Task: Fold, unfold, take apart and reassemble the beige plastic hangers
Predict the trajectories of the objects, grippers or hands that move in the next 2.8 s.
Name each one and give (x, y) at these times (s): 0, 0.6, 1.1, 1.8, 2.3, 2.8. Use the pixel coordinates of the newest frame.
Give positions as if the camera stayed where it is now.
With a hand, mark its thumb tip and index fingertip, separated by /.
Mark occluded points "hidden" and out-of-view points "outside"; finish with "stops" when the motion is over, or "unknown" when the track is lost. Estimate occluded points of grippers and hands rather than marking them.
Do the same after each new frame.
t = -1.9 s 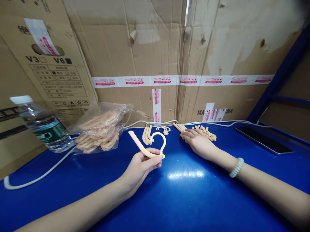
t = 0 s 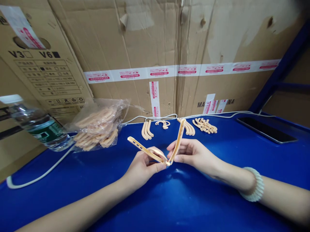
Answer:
beige plastic hanger arm with hook: (152, 154) (151, 154) (151, 153) (148, 137) (159, 153) (160, 154)
beige plastic hanger arm: (178, 143) (179, 143) (177, 144) (176, 138) (187, 151) (188, 154)
left hand: (171, 166)/(167, 162) (171, 166)/(166, 162) (168, 168)/(163, 163) (145, 137)/(144, 136) (143, 155)/(140, 152) (142, 154)/(137, 158)
right hand: (171, 161)/(168, 151) (171, 160)/(169, 151) (168, 164)/(169, 160) (189, 139)/(189, 136) (201, 151)/(200, 150) (203, 155)/(199, 152)

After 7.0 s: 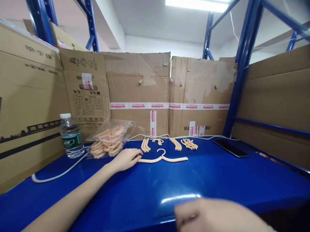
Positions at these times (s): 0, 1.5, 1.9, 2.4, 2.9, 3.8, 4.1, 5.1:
beige plastic hanger arm: (142, 145) (143, 144) (141, 144) (141, 140) (154, 150) (146, 158) (146, 159) (147, 163)
beige plastic hanger hook: (160, 142) (160, 141) (159, 141) (163, 135) (163, 144) (166, 147) stops
left hand: (140, 156)/(143, 157) (141, 151)/(146, 151) (143, 151)/(146, 152) (143, 145)/(146, 147) (157, 157)/(155, 148) (158, 163)/(153, 165) (159, 163)/(153, 166) (160, 166)/(155, 169)
right hand: outside (159, 143)/(159, 142) (158, 144)/(157, 143) (164, 136)/(164, 136) (166, 150)/(165, 150) (163, 159)/(164, 159) (163, 159)/(163, 161) (161, 160)/(164, 163)

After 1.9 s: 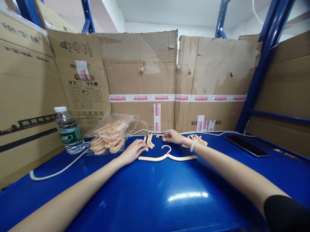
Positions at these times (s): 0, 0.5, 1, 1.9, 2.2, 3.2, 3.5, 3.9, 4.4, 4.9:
beige plastic hanger arm: (144, 140) (143, 136) (158, 148) (150, 157) (149, 159) (151, 163) (152, 161) (152, 155) (154, 155) (151, 153)
beige plastic hanger hook: (164, 137) (169, 131) (170, 142) (174, 146) (172, 143) (171, 145) (173, 145) (171, 143) (170, 145) (168, 143)
left hand: (146, 148)/(149, 149) (146, 142)/(150, 144) (163, 156)/(159, 145) (163, 162)/(157, 165) (164, 163)/(158, 166) (165, 166)/(160, 170) (166, 166)/(159, 171) (165, 163)/(159, 157) (169, 165)/(161, 159) (166, 162)/(159, 160)
right hand: (162, 140)/(162, 138) (169, 131)/(169, 131) (173, 148)/(171, 147) (169, 159)/(171, 158) (169, 158)/(169, 160) (167, 160)/(171, 163) (167, 160)/(171, 162) (165, 160)/(170, 161) (166, 158)/(167, 162) (179, 145)/(177, 146)

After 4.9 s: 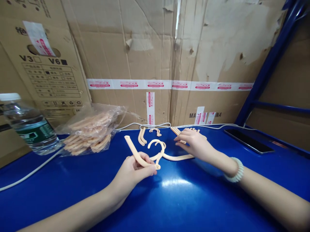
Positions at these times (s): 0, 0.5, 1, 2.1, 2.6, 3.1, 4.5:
beige plastic hanger hook: (160, 146) (160, 146) (159, 146) (160, 149) (159, 154) (160, 152) (154, 154)
beige plastic hanger arm: (175, 131) (175, 133) (172, 131) (171, 151) (173, 150) (175, 153) (178, 155)
left hand: (158, 168)/(150, 165) (157, 167)/(149, 164) (158, 167)/(150, 163) (160, 172)/(150, 160) (160, 175)/(149, 164) (160, 174)/(148, 161) (161, 177)/(152, 169)
right hand: (176, 143)/(173, 144) (178, 141)/(175, 145) (183, 129)/(178, 130) (165, 169)/(162, 155) (165, 175)/(167, 165) (165, 176)/(168, 165) (163, 177)/(168, 172)

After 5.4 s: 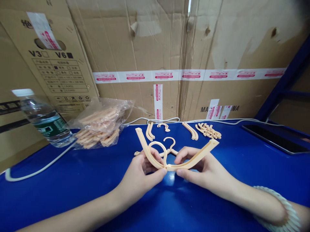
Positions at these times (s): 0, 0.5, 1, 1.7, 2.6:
beige plastic hanger arm: (149, 154) (143, 140) (155, 159) (155, 160) (153, 154)
beige plastic hanger hook: (161, 146) (165, 127) (173, 141) (173, 142) (169, 138)
beige plastic hanger arm: (196, 159) (183, 146) (189, 159) (189, 160) (184, 153)
left hand: (169, 173)/(160, 163) (143, 135)/(139, 133) (144, 156)/(142, 156) (146, 161)/(152, 155) (146, 154)/(149, 153)
right hand: (174, 174)/(179, 167) (195, 150)/(194, 147) (202, 159)/(202, 157) (201, 161)/(199, 155) (196, 151)/(196, 150)

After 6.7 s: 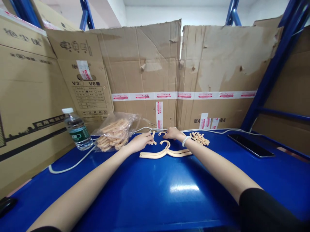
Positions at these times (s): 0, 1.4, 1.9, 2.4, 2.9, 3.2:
beige plastic hanger arm: (150, 138) (159, 149) (152, 153) (153, 163) stops
beige plastic hanger hook: (165, 134) (176, 146) (173, 147) (172, 149) (174, 151) (175, 151)
left hand: (155, 143)/(157, 139) (165, 159)/(156, 148) (163, 158)/(158, 159) (165, 164)/(160, 164) (166, 166)/(160, 165) (167, 166)/(160, 166)
right hand: (164, 136)/(166, 136) (170, 156)/(171, 155) (170, 156)/(170, 158) (169, 158)/(171, 160) (167, 160)/(172, 161) (167, 161)/(171, 161)

